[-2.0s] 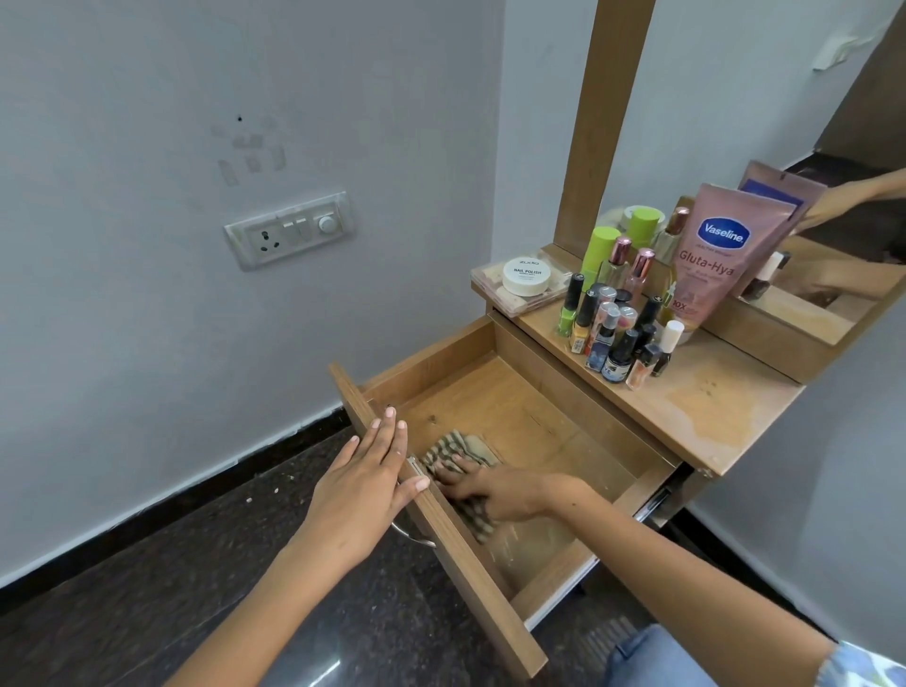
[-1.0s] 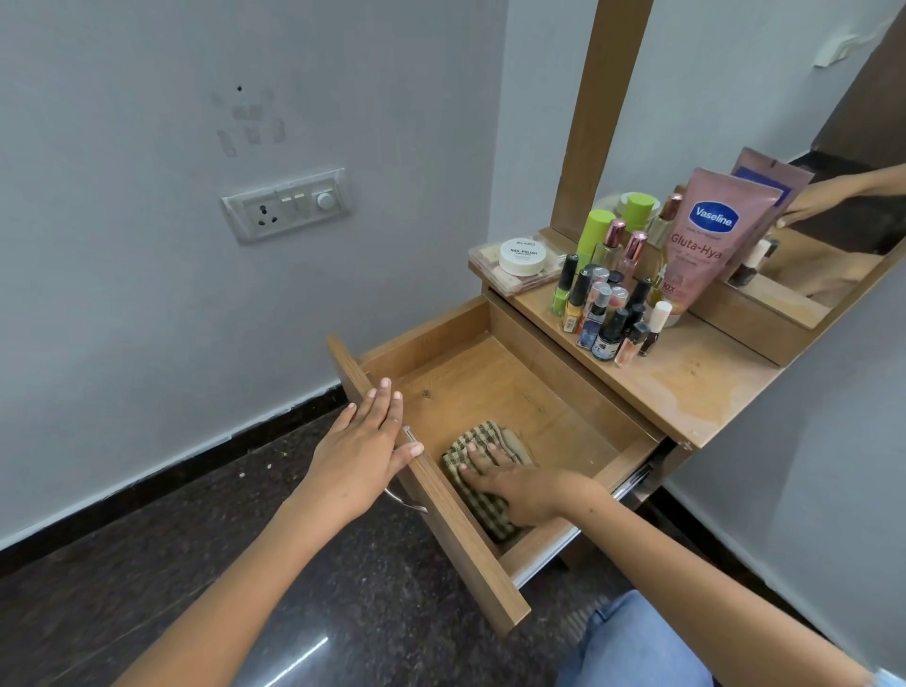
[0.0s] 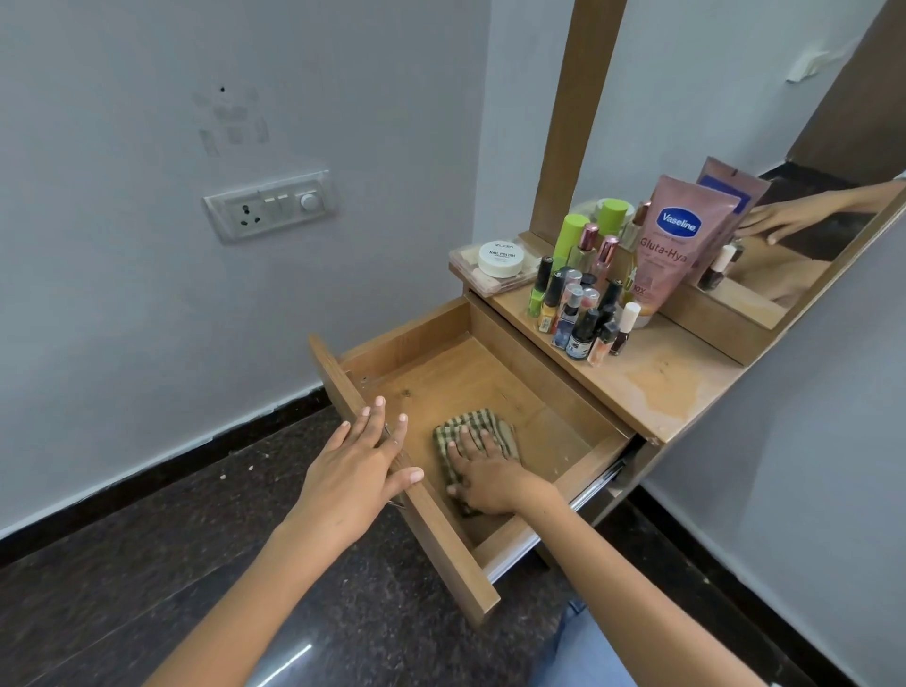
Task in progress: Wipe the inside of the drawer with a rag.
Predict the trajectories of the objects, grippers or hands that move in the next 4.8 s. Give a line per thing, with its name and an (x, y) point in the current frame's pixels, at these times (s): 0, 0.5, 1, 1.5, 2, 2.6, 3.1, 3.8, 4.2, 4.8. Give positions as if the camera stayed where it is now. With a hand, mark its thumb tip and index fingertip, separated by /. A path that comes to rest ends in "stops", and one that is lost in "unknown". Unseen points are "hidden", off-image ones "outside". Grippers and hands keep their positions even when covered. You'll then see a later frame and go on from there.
green checked rag: (471, 442) (504, 393) (486, 458) (523, 436) (535, 431) (508, 400) (530, 427) (528, 435) (474, 467) (461, 483)
right hand: (448, 480)/(449, 436) (463, 416)/(495, 385) (474, 484)/(494, 439) (490, 461)/(527, 465) (505, 450)/(536, 430) (467, 423)/(502, 396) (490, 442)/(539, 427) (516, 447)/(534, 436) (501, 483)/(461, 460) (473, 514)/(434, 476)

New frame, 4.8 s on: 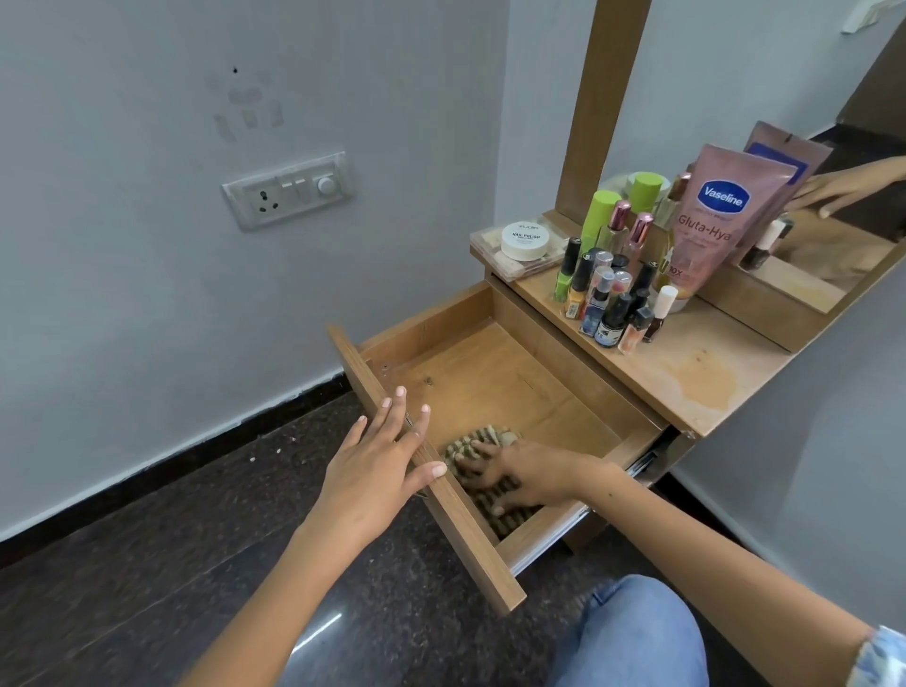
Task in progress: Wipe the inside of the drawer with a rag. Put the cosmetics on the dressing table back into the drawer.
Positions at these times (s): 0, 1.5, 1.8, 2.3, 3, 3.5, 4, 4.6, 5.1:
green checked rag: (484, 473) (520, 427) (518, 419) (494, 464) (461, 435) (495, 452) (549, 412) (567, 387) (700, 348)
left hand: (445, 468)/(431, 394) (446, 462)/(430, 393) (444, 456)/(427, 391) (443, 465)/(428, 392) (443, 466)/(430, 397) (442, 468)/(425, 397) (442, 460)/(425, 394) (483, 450)/(467, 376) (725, 428)/(727, 355)
right hand: (496, 504)/(457, 465) (488, 474)/(479, 419) (485, 457)/(483, 405) (477, 485)/(460, 427) (477, 472)/(430, 439) (526, 482)/(506, 439) (586, 426)/(564, 404) (613, 413)/(593, 359) (729, 369)/(709, 356)

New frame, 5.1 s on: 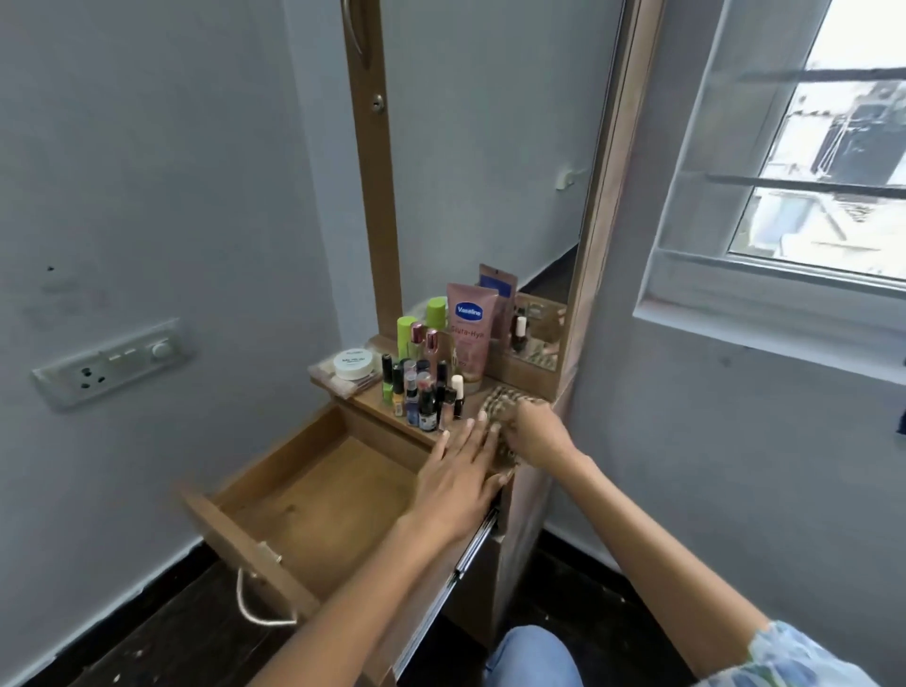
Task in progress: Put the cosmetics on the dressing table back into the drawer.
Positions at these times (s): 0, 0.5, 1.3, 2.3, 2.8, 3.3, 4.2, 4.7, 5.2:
peach nail polish with black cap: (447, 409) (447, 409) (447, 409) (383, 452) (378, 468) (394, 478) (433, 492) stops
blue-grey nail polish with silver cap: (412, 401) (412, 401) (412, 401) (410, 387) (409, 438) (441, 500) stops
left hand: (506, 465)/(495, 413) (496, 473)/(484, 424) (445, 456)/(436, 421) (402, 461)/(390, 445) (399, 471)/(387, 461) (411, 487)/(402, 477) (434, 504)/(435, 481) (420, 486)/(417, 465) (394, 390)/(400, 349)
right hand: (512, 423)/(502, 418) (498, 432)/(490, 404) (446, 431)/(457, 390) (411, 416)/(417, 375) (409, 436)/(419, 413) (440, 484)/(443, 477) (462, 465)/(457, 460) (448, 455)/(441, 439) (431, 419)/(422, 390)

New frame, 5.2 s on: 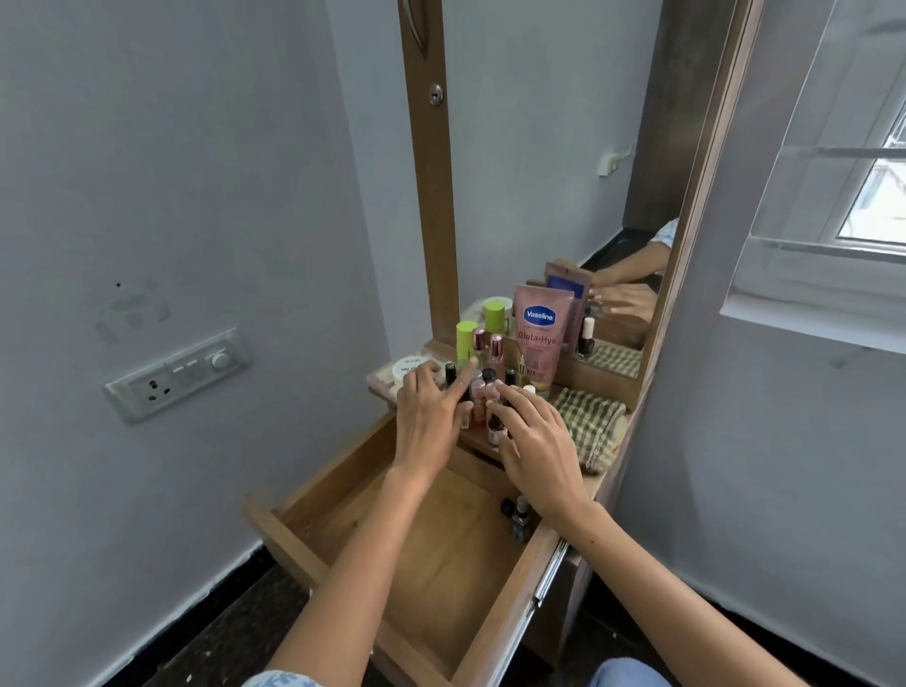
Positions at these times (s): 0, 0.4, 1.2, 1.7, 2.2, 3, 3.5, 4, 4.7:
coral pink nail polish: hidden hidden (455, 445) (440, 480) (450, 508) (454, 497) (482, 506) stops
orange nail polish with pink cap: (478, 405) (480, 404) (484, 403) (467, 441) (491, 515) (494, 509) stops
left hand: (460, 402)/(466, 359) (478, 408)/(471, 391) (451, 442)/(453, 426) (437, 476)/(439, 466) (451, 506)/(454, 486) (457, 492)/(455, 469) (478, 498)/(483, 471) (484, 498)/(480, 474) (470, 392)/(472, 366)
right hand: (504, 435)/(494, 404) (500, 419)/(503, 395) (484, 407)/(493, 400) (475, 442)/(475, 433) (501, 498)/(491, 492) (516, 491)/(501, 487) (530, 483)/(517, 473) (522, 478)/(510, 469) (517, 434)/(507, 426)

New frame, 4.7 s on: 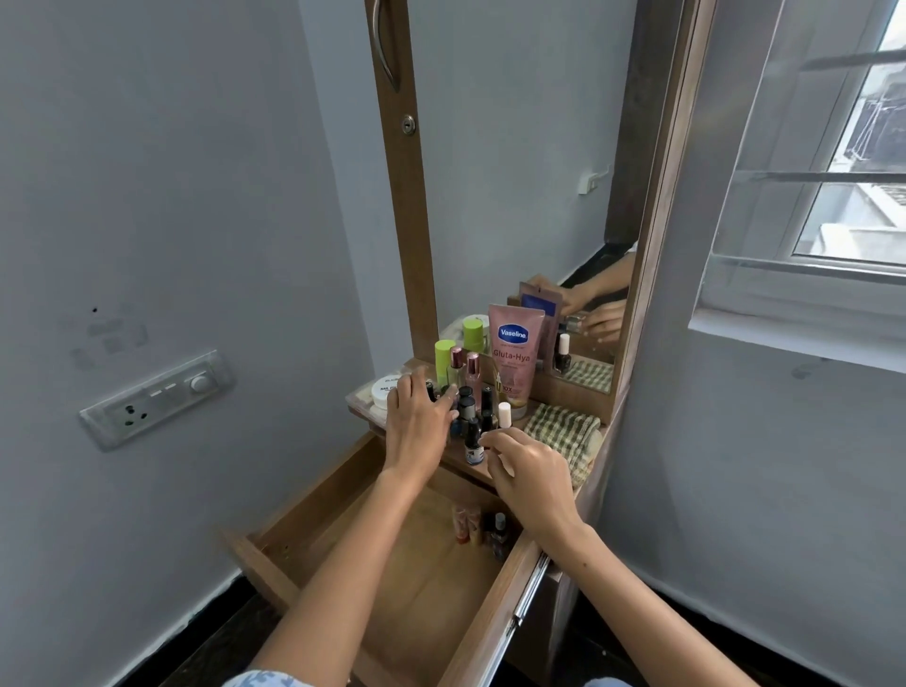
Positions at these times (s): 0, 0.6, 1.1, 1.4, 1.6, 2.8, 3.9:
bright blue nail polish with pale cap: (452, 414) (453, 418) (444, 485) (441, 512) (430, 506) (449, 524) (449, 524)
yellow nail polish with black cap: (440, 424) (440, 424) (440, 424) (440, 424) (440, 424) (440, 424) (435, 537)
black nail polish with white label: (474, 445) (474, 445) (474, 445) (474, 445) (474, 445) (473, 441) (484, 545)
left hand: (446, 410)/(448, 384) (454, 423)/(454, 411) (447, 491)/(439, 461) (445, 500)/(446, 477) (431, 497)/(432, 481) (435, 445)/(430, 413) (444, 533)/(438, 517)
right hand: (492, 451)/(482, 444) (498, 450)/(488, 444) (451, 499)/(446, 484) (452, 514)/(450, 481) (476, 508)/(467, 484) (470, 452)/(478, 421) (483, 537)/(478, 525)

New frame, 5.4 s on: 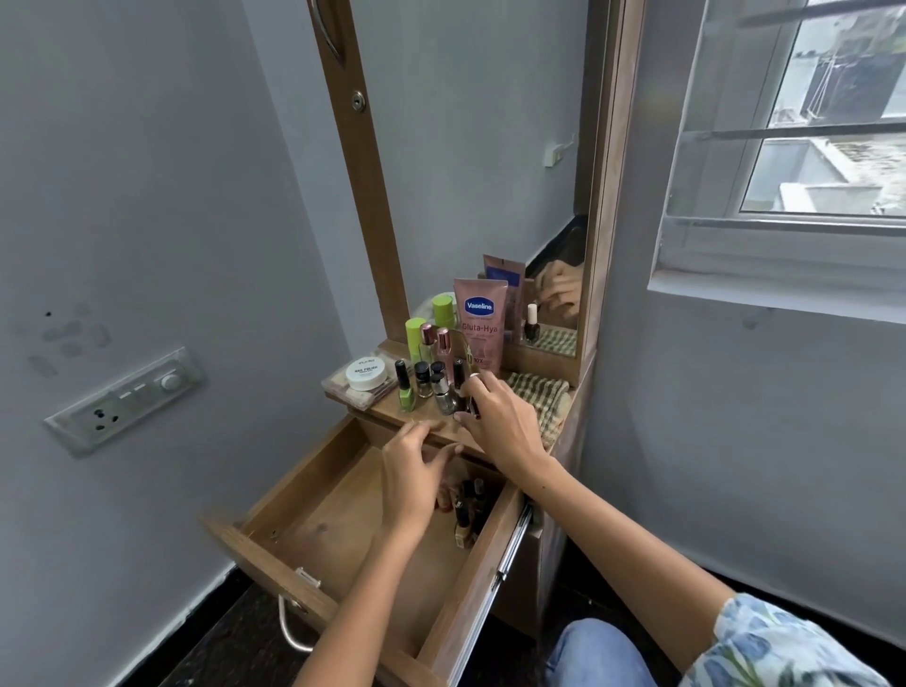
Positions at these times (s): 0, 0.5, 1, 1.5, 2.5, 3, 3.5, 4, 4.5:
dark nail polish with black cap: (464, 411) (425, 437) (420, 463) (411, 502) (433, 514) stops
maroon nail polish with white cap: hidden (478, 393) (461, 420) (440, 501) (446, 518) stops
silver nail polish with black cap: (443, 395) (443, 395) (443, 395) (443, 395) (443, 395) (439, 394) (437, 417) (410, 444) (401, 479)
left hand: (461, 446)/(444, 418) (445, 441)/(435, 423) (436, 470)/(426, 458) (419, 511)/(417, 497) (429, 520)/(437, 496) (423, 465)/(421, 452) (436, 455)/(416, 416) (425, 451)/(415, 431) (417, 491)/(409, 475)
right hand: (460, 415)/(470, 396) (460, 405)/(465, 397) (459, 416)/(456, 403) (441, 494)/(434, 485) (464, 479)/(456, 472) (453, 411)/(447, 375) (439, 423)/(438, 407) (456, 409)/(461, 377) (461, 392)/(458, 377)

